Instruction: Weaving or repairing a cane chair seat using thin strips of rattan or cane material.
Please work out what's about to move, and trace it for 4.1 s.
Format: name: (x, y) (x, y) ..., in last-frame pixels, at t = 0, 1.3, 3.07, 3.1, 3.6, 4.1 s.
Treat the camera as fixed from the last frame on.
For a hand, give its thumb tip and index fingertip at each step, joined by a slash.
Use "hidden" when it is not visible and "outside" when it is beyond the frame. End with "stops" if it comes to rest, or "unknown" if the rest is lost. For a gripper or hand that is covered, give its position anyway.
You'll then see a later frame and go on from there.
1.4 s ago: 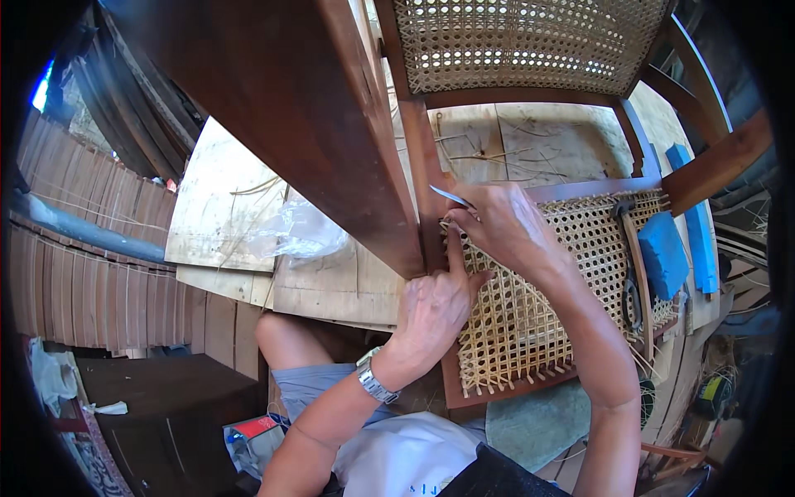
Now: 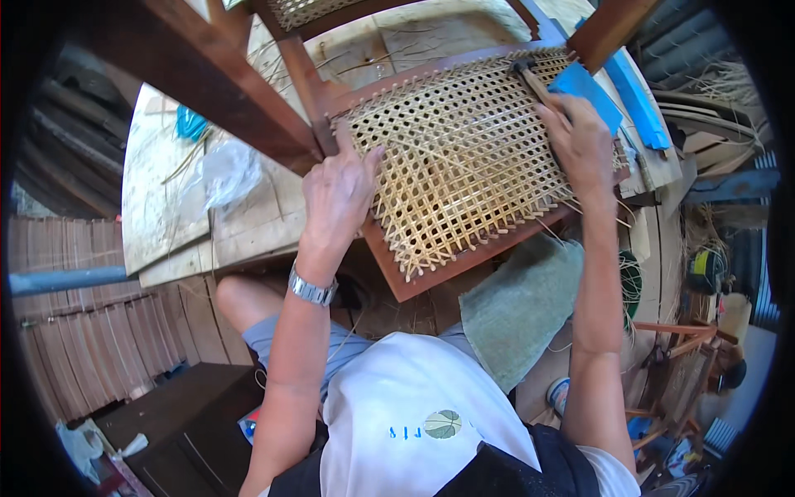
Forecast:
wooden-handled hammer: (550, 103) (368, 127) (583, 160) stops
metal tweezers: hidden hidden hidden hidden (437, 168) (417, 156)
thin cane strand: (435, 155) hidden (515, 209) (511, 206) (431, 144) (402, 136)
left hand: (376, 151)/(337, 124) (380, 145)/(346, 126) (487, 195)/(481, 186) (475, 193)/(465, 186) (428, 118)/(415, 116) (398, 110)/(394, 104)
right hand: (536, 113)/(547, 98) (400, 158)/(394, 123) (526, 203)/(532, 202) (536, 212)/(540, 210) (452, 176)/(462, 175) (434, 154)/(441, 156)

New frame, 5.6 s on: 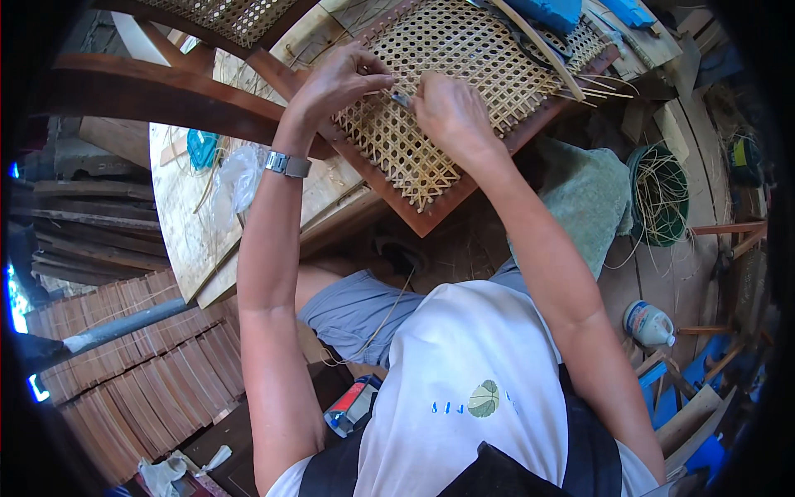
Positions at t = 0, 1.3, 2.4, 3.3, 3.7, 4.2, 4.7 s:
metal tweezers: (405, 101) (416, 97) (426, 102) (429, 98) (422, 94) (432, 92) (445, 90)
thin cane strand: (389, 92) (399, 90) (399, 92) (415, 90) (410, 88) (428, 84) (410, 101)
left hand: (391, 84)/(380, 85) (403, 82)/(392, 84) (392, 77)/(379, 76) (418, 80)/(409, 79) (405, 73)/(393, 76) (424, 85)/(414, 77) (355, 92)/(361, 102)
right hand: (414, 98)/(429, 98) (430, 90)/(445, 90) (414, 91)/(427, 99) (442, 93)/(454, 92) (430, 88)/(442, 88) (440, 76)/(453, 85) (452, 95)/(459, 88)

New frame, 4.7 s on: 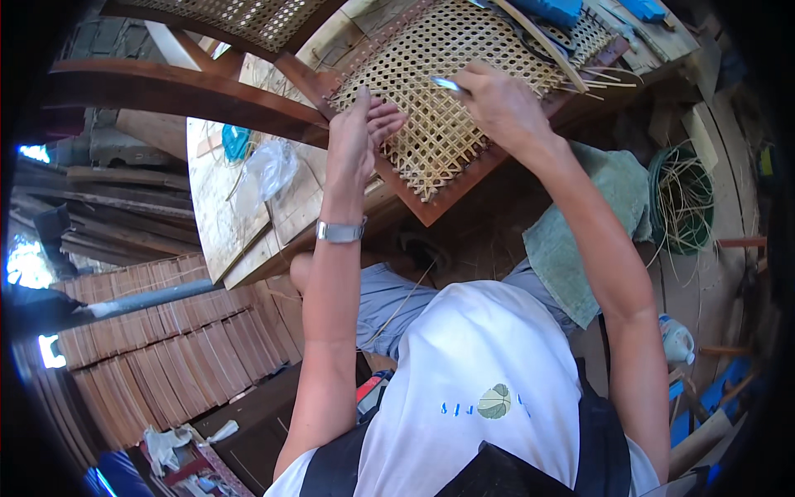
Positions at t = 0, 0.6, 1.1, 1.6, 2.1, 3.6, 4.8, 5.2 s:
metal tweezers: (452, 87) (433, 77) (509, 75) (586, 72) (474, 99) (499, 83) (519, 89) (485, 94)
thin cane strand: (420, 97) (406, 82) (445, 84) (501, 86) (436, 84) (487, 85) (507, 87) (470, 83)
left hand: (371, 90)/(378, 99) (373, 83)/(354, 84) (376, 98)/(372, 94) (439, 84)/(433, 69) (424, 49)/(424, 55) (478, 91)/(472, 81) (492, 89)/(490, 76) (459, 74)/(452, 75)
right hand: (458, 91)/(466, 85) (429, 93)/(451, 83) (515, 85)/(524, 75) (569, 93)/(594, 95) (484, 92)/(494, 92) (508, 85)/(532, 86) (529, 85)/(552, 88) (491, 87)/(505, 83)

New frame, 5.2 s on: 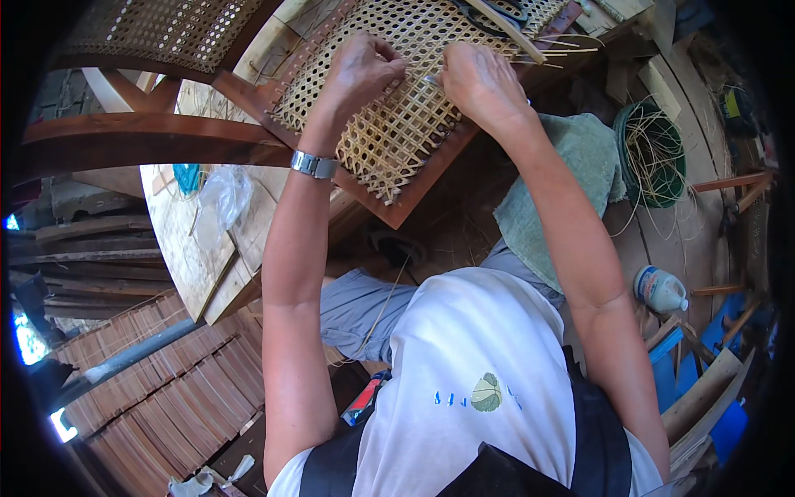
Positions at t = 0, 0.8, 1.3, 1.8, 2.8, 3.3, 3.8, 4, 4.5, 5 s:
metal tweezers: (434, 80) (455, 74) (489, 50) (544, 52) (442, 68) (554, 52) (465, 78) (465, 75) (461, 73) hidden
thin cane strand: (416, 71) (410, 73) (430, 71) (497, 64) (434, 66) (514, 68) (448, 65) (446, 67) (447, 68) (464, 67)
left hand: (403, 63)/(396, 65) (386, 79)/(367, 81) (370, 86)/(367, 73) (457, 67)/(457, 59) (432, 66)/(421, 61) (465, 73)/(462, 62) (442, 55)/(429, 55) (436, 57)/(424, 57) (435, 62)/(425, 57) (442, 70)/(435, 69)
right hand: (439, 72)/(453, 65) (452, 75)/(468, 59) (485, 68)/(502, 62) (545, 61)/(556, 80) (453, 63)/(466, 64) (563, 61)/(579, 61) (479, 68)/(483, 59) (478, 68)/(486, 62) (465, 63)/(488, 66) (500, 58)/(513, 52)

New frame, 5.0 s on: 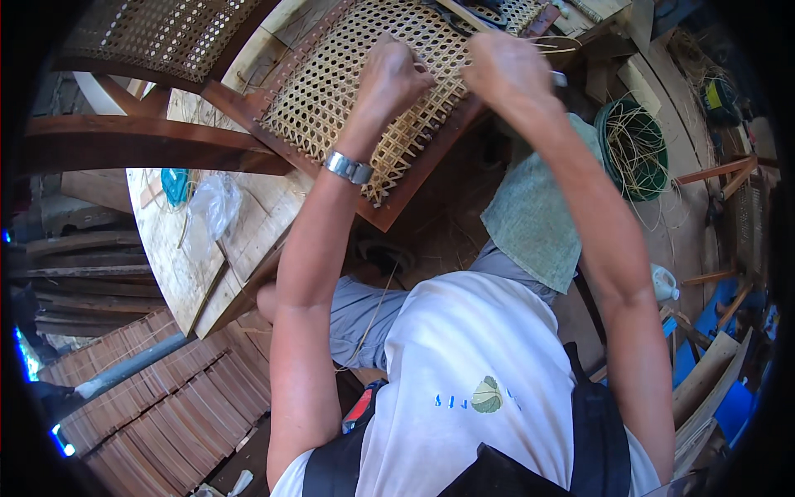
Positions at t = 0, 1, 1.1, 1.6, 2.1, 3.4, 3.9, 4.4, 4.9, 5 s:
metal tweezers: hidden hidden hidden (473, 77) (535, 64) (489, 73) (484, 74) (493, 76) (517, 76) (489, 61)
thin cane strand: (450, 71) (459, 63) (459, 65) (460, 72) (499, 65) (479, 63) (475, 68) (483, 67) (483, 64) (473, 65)
left hand: (428, 74)/(422, 74) (443, 61)/(428, 61) (440, 59)/(427, 57) (453, 69)/(446, 59) (454, 66)/(449, 63) (460, 52)/(449, 56) (449, 60)/(445, 57) (470, 60)/(460, 58) (467, 68)/(457, 67) (467, 65)/(457, 65)
right hand: (485, 61)/(497, 55) (475, 63)/(485, 55) (475, 66)/(487, 59) (467, 67)/(486, 72) (535, 57)/(559, 52) (500, 68)/(506, 63) (499, 77)/(503, 69) (509, 79)/(512, 65) (500, 73)/(508, 64) (487, 66)/(496, 58)

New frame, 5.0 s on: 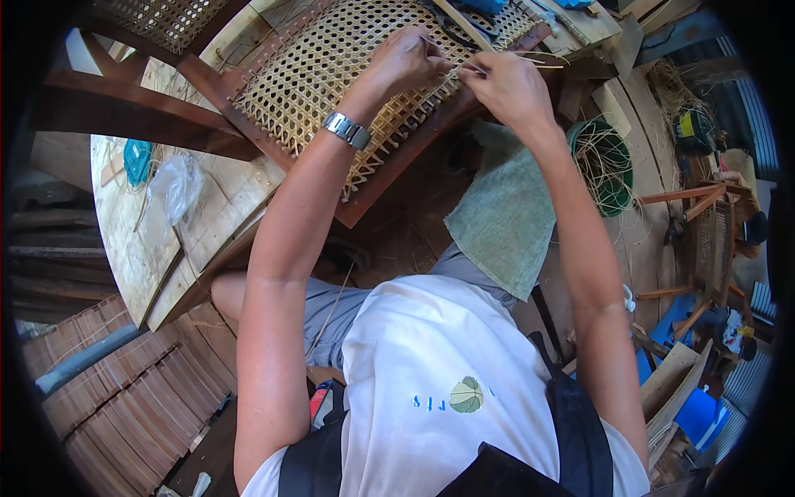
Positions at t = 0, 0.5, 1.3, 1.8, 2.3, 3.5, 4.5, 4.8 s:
metal tweezers: (473, 68) (461, 47) (528, 70) (526, 72) (507, 69) (572, 141) (590, 159) (593, 161)
thin cane strand: (455, 71) (459, 73) (474, 81) (470, 80) (471, 85) (497, 79) stops
left hand: (450, 70)/(439, 69) (449, 76)/(446, 69) (449, 108)/(441, 82) (454, 115)/(448, 86) (450, 124)/(454, 80) (165, 492)/outside outside outside
right hand: (471, 73)/(480, 67) (467, 66)/(476, 68) (490, 79)/(499, 83) (485, 78)/(489, 83) (491, 81)/(490, 82) (552, 146)/(542, 155) (568, 162)/(558, 168) (569, 163)/(559, 169)

